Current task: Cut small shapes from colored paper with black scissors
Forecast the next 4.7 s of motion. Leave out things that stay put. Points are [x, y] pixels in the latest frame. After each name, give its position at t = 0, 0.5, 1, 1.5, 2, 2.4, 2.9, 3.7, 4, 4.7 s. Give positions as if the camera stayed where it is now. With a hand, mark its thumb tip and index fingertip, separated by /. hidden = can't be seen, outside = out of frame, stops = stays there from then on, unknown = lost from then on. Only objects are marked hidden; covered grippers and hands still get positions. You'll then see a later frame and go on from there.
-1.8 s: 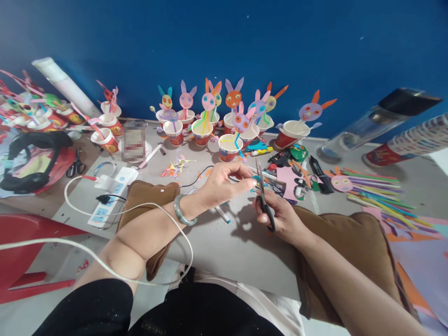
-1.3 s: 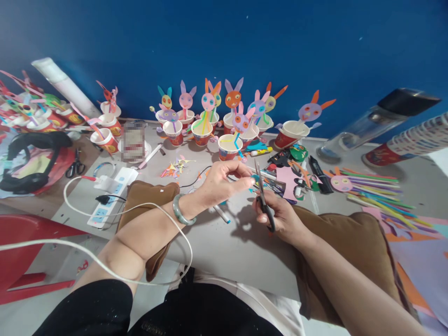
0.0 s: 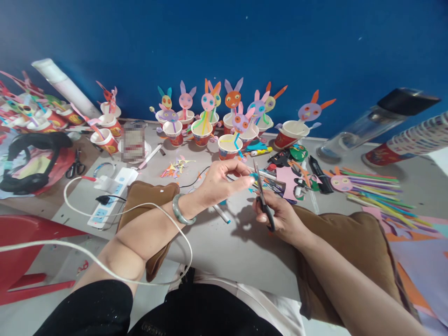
black scissors: [262, 197] [262, 197] [262, 197] [261, 197] [261, 197] [261, 196] [328, 181] [279, 175] [274, 179] [298, 170]
left hand: [254, 180]/[247, 180] [251, 174]/[246, 179] [254, 179]/[247, 179] [253, 180]/[246, 180] [252, 178]/[244, 179] [253, 174]/[248, 179] [249, 171]/[246, 176] [245, 169]/[241, 173] [242, 163]/[239, 150] [244, 248]/[255, 241]
right hand: [257, 217]/[261, 215] [258, 217]/[261, 215] [257, 216]/[261, 215] [258, 215]/[260, 215] [257, 215]/[260, 216] [257, 216]/[259, 215] [292, 181]/[300, 190] [282, 183]/[286, 181] [278, 182]/[280, 181] [283, 176]/[294, 178]

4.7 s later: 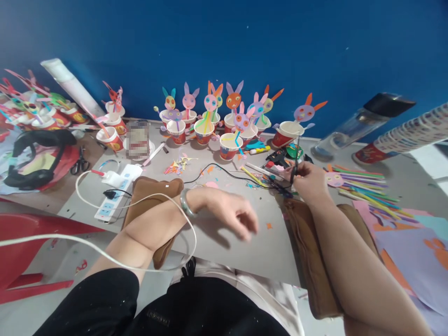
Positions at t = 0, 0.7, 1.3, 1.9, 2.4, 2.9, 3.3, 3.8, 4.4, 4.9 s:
black scissors: [295, 166] [282, 183] [300, 173] [277, 175] [273, 173] [281, 172] [281, 173] [291, 175] [272, 181] [279, 181]
small turquoise paper piece: hidden hidden hidden hidden hidden [259, 184] [260, 185] [257, 174] [258, 168] [261, 191]
pink paper scrap: [287, 173] [261, 176] [261, 178] [252, 172] [257, 175] [265, 168] [272, 162] stops
orange paper strip: hidden hidden hidden [262, 182] [262, 182] [260, 171] [259, 175] [257, 175] [259, 171] [260, 175]
left hand: [246, 236]/[256, 230] [264, 182]/[263, 181] [251, 174]/[249, 177] [247, 172]/[244, 162] [248, 173]/[245, 162] [261, 189]/[260, 186] [258, 189]/[256, 189] [260, 173]/[256, 177] [261, 168]/[256, 172] [260, 193]/[255, 192]
right hand: [281, 172]/[291, 174] [262, 186]/[274, 189] [274, 176]/[284, 180] [276, 176]/[278, 177] [274, 176]/[275, 177] [260, 182]/[264, 188] [259, 185]/[261, 186] [265, 181]/[265, 183] [258, 193]/[264, 197] [259, 191]/[264, 190]

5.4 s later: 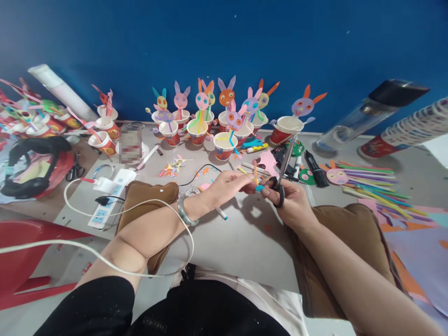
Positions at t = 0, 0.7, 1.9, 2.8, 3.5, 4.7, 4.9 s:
black scissors: [281, 179] [267, 187] [258, 191] [280, 179] [275, 182] [259, 194] [259, 193]
small turquoise paper piece: [259, 189] [251, 177] [247, 174] [256, 193] [259, 190] [252, 174] [251, 174]
left hand: [260, 179]/[255, 191] [254, 178]/[248, 178] [250, 176]/[241, 175] [256, 191]/[250, 193] [255, 181]/[255, 190] [249, 176]/[247, 176] [248, 176]/[247, 176]
right hand: [258, 188]/[262, 191] [258, 204]/[264, 204] [256, 208]/[262, 211] [261, 191]/[263, 196] [254, 193]/[264, 195] [255, 211]/[257, 210] [255, 211]/[258, 211]

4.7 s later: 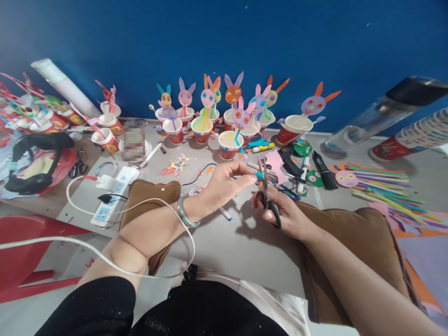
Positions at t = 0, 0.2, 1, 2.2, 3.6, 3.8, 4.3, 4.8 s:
black scissors: [267, 196] [266, 195] [265, 193] [264, 196] [279, 186] [286, 184] [279, 186] [290, 183]
small turquoise paper piece: [259, 175] [259, 176] [257, 175] [254, 176] [256, 179] [261, 194] [261, 197] [268, 193]
left hand: [256, 177]/[254, 177] [256, 177]/[254, 177] [256, 176]/[252, 178] [255, 180]/[247, 177] [256, 183]/[248, 181] [258, 197]/[256, 196] [259, 197]/[256, 198] [273, 198]/[261, 196]
right hand: [263, 215]/[263, 212] [263, 214]/[264, 213] [260, 212]/[264, 213] [261, 215]/[266, 215] [269, 198]/[270, 205] [264, 195]/[266, 199] [258, 201]/[267, 201] [266, 196]/[272, 198]

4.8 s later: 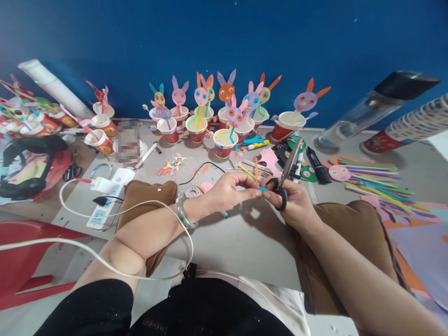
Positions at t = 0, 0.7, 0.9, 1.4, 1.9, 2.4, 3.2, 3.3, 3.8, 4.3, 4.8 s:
black scissors: [283, 179] [260, 194] stops
small turquoise paper piece: [262, 189] [249, 172] stops
left hand: [267, 194]/[256, 193] [251, 174]/[243, 174] [250, 174]/[242, 174] [247, 172]/[240, 173] [246, 171]/[240, 174] [253, 174]/[244, 175] [258, 174]/[249, 179] [259, 174]/[249, 179] [259, 175]/[249, 180] [259, 175]/[247, 179] [256, 175]/[247, 177]
right hand: [260, 192]/[267, 195] [256, 211]/[258, 209] [255, 209]/[260, 210] [253, 208]/[260, 210] [254, 207]/[260, 210] [254, 207]/[261, 210] [257, 209]/[258, 209] stops

